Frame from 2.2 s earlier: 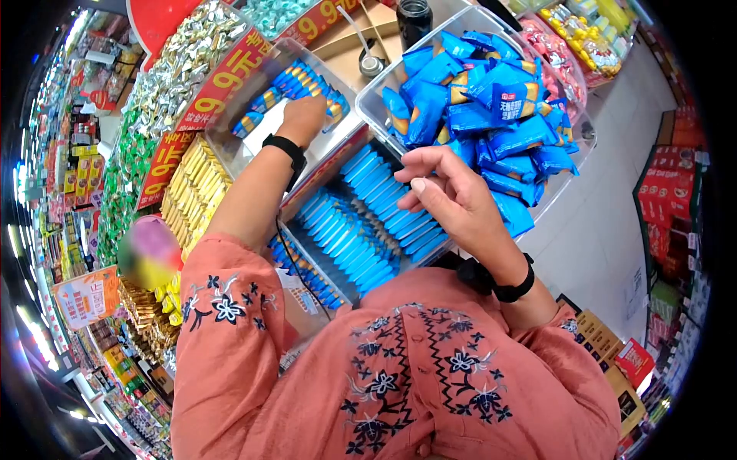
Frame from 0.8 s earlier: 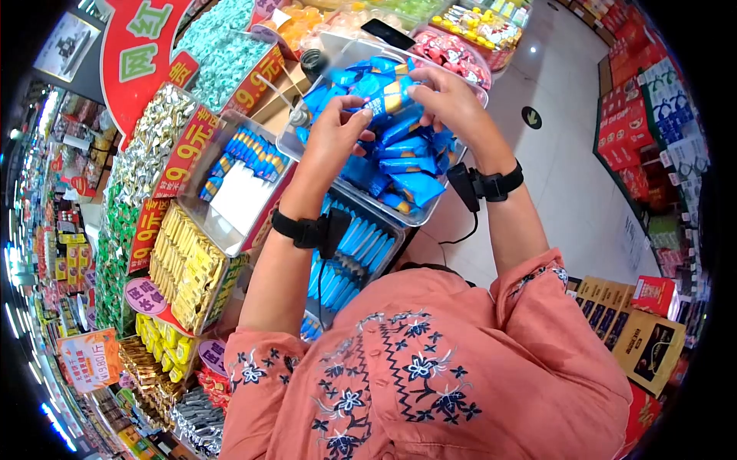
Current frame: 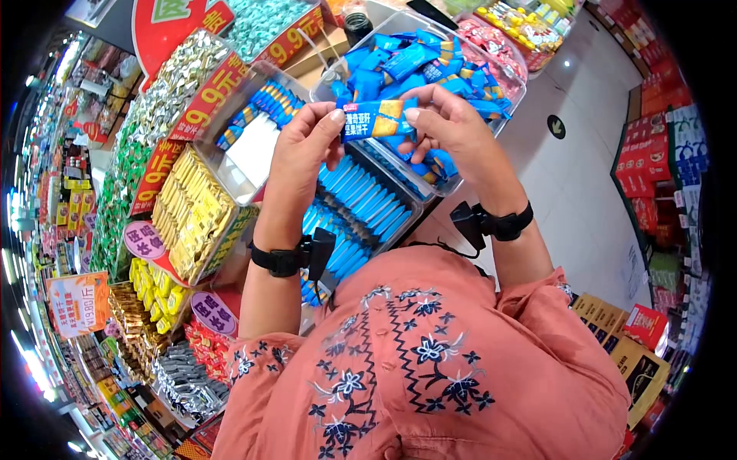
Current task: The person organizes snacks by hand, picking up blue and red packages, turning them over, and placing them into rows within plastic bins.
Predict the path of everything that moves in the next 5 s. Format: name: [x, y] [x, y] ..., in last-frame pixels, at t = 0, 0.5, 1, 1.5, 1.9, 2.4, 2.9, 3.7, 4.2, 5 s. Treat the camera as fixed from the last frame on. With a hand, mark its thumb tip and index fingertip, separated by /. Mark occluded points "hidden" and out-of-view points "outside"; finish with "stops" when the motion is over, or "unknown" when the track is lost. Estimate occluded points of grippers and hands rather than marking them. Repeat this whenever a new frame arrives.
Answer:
blue cracker packet: [375, 118] [326, 137] [300, 156] [296, 126] [309, 120] [307, 119] [300, 122] stops
blue cracker packet: [442, 94] [442, 94] [442, 94] [442, 94] [442, 94] [442, 94] [442, 94] [435, 93] [415, 100] [327, 161]
left hand: [338, 113]/[343, 111] [295, 144]/[297, 135] [289, 168]/[289, 164] [295, 129]/[291, 128] [299, 127]/[297, 124] [296, 126]/[290, 123] [282, 89]/[270, 107] [331, 162]/[332, 172] [348, 134]/[356, 133] [314, 165]/[317, 154]
right hand: [411, 109]/[402, 106] [356, 122]/[346, 111] [314, 146]/[308, 137] [306, 141]/[306, 131] [307, 143]/[305, 139] [301, 153]/[300, 148] [368, 124]/[366, 115] [463, 92]/[457, 79] [455, 80]/[445, 85] [348, 132]/[346, 134]

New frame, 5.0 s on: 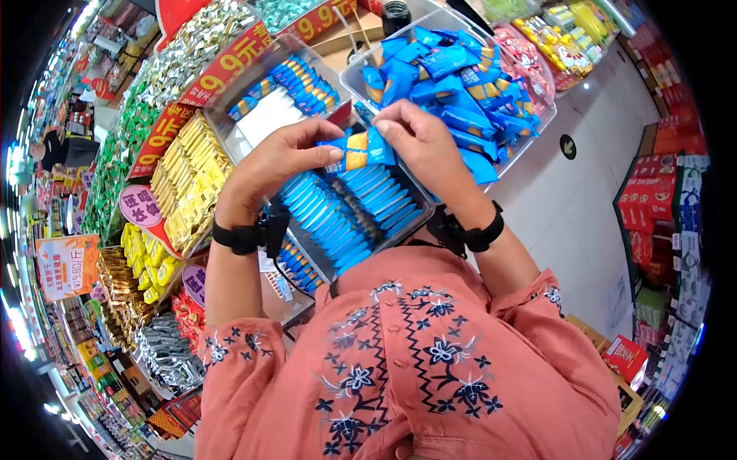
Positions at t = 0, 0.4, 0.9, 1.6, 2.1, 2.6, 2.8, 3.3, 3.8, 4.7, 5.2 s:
blue cracker packet: [355, 151] [296, 100] [328, 109] [331, 108] [322, 102] hidden hidden hidden hidden hidden hidden
blue cracker packet: [373, 84] [373, 84] [373, 84] [373, 84] [373, 84] [373, 84] [373, 86] [333, 117] [322, 146] [321, 101] [330, 112]
left hand: [343, 153]/[345, 141] [293, 102]/[288, 104] [324, 114]/[320, 104] [322, 116]/[322, 109] [314, 74]/[306, 71] [368, 72]/[381, 64] [368, 67]/[376, 62] [297, 111]/[303, 109] [281, 138]/[296, 135] [321, 104]/[313, 100] [330, 116]/[328, 111]
right hand: [382, 124]/[379, 125] [346, 133]/[345, 114] [337, 143]/[335, 131] [335, 145]/[330, 143] [330, 155]/[324, 153] [350, 163]/[343, 159] [364, 162]/[355, 159] [380, 114]/[374, 100] [354, 139]/[346, 126] [345, 156]/[340, 154] [331, 165]/[326, 165]

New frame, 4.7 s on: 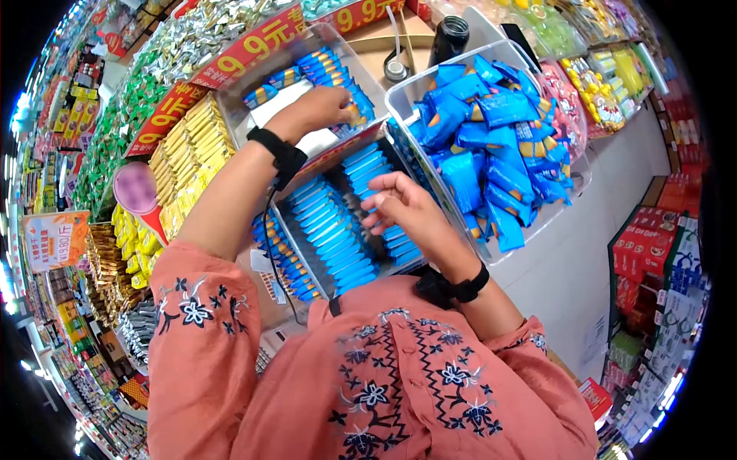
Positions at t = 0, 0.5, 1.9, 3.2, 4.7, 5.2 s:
blue cracker packet: [508, 108] [508, 108] [508, 108] [504, 108] [309, 242] [315, 153]
left hand: [353, 116]/[344, 108] [358, 128]/[356, 121] [341, 115]/[329, 116] [358, 224]/[358, 205] [294, 241]/[310, 226] [306, 153]/[311, 146]
right hand: [379, 195]/[371, 188] [358, 197]/[351, 193] [359, 206]/[354, 204] [527, 124]/[517, 93] [332, 261]/[338, 262] [359, 214]/[351, 219]

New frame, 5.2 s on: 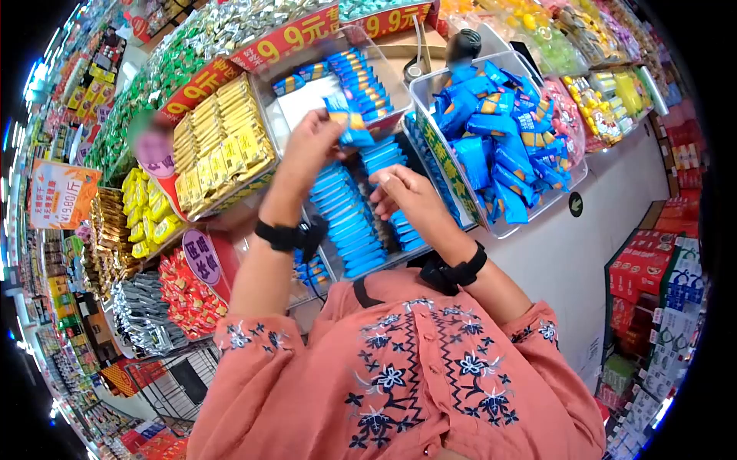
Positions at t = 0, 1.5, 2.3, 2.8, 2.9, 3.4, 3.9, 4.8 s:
blue cracker packet: [348, 121] [309, 68] [315, 74] stops
blue cracker packet: hidden [549, 161] [549, 161] [549, 161] [542, 163] [551, 158] [428, 160] [386, 155]
left hand: [340, 120]/[342, 118] [319, 69]/[319, 63] [326, 15]/[328, 19] [381, 169]/[386, 168] [380, 169]/[385, 168] [397, 175]/[400, 176] [415, 169]/[422, 169] [359, 139]/[373, 143]
right hand: [383, 176]/[373, 184] [379, 164]/[372, 171] [398, 192]/[392, 197] [566, 182]/[567, 167] [561, 188]/[562, 171] [572, 184]/[574, 165] [466, 167]/[452, 160] [415, 160]/[404, 164]

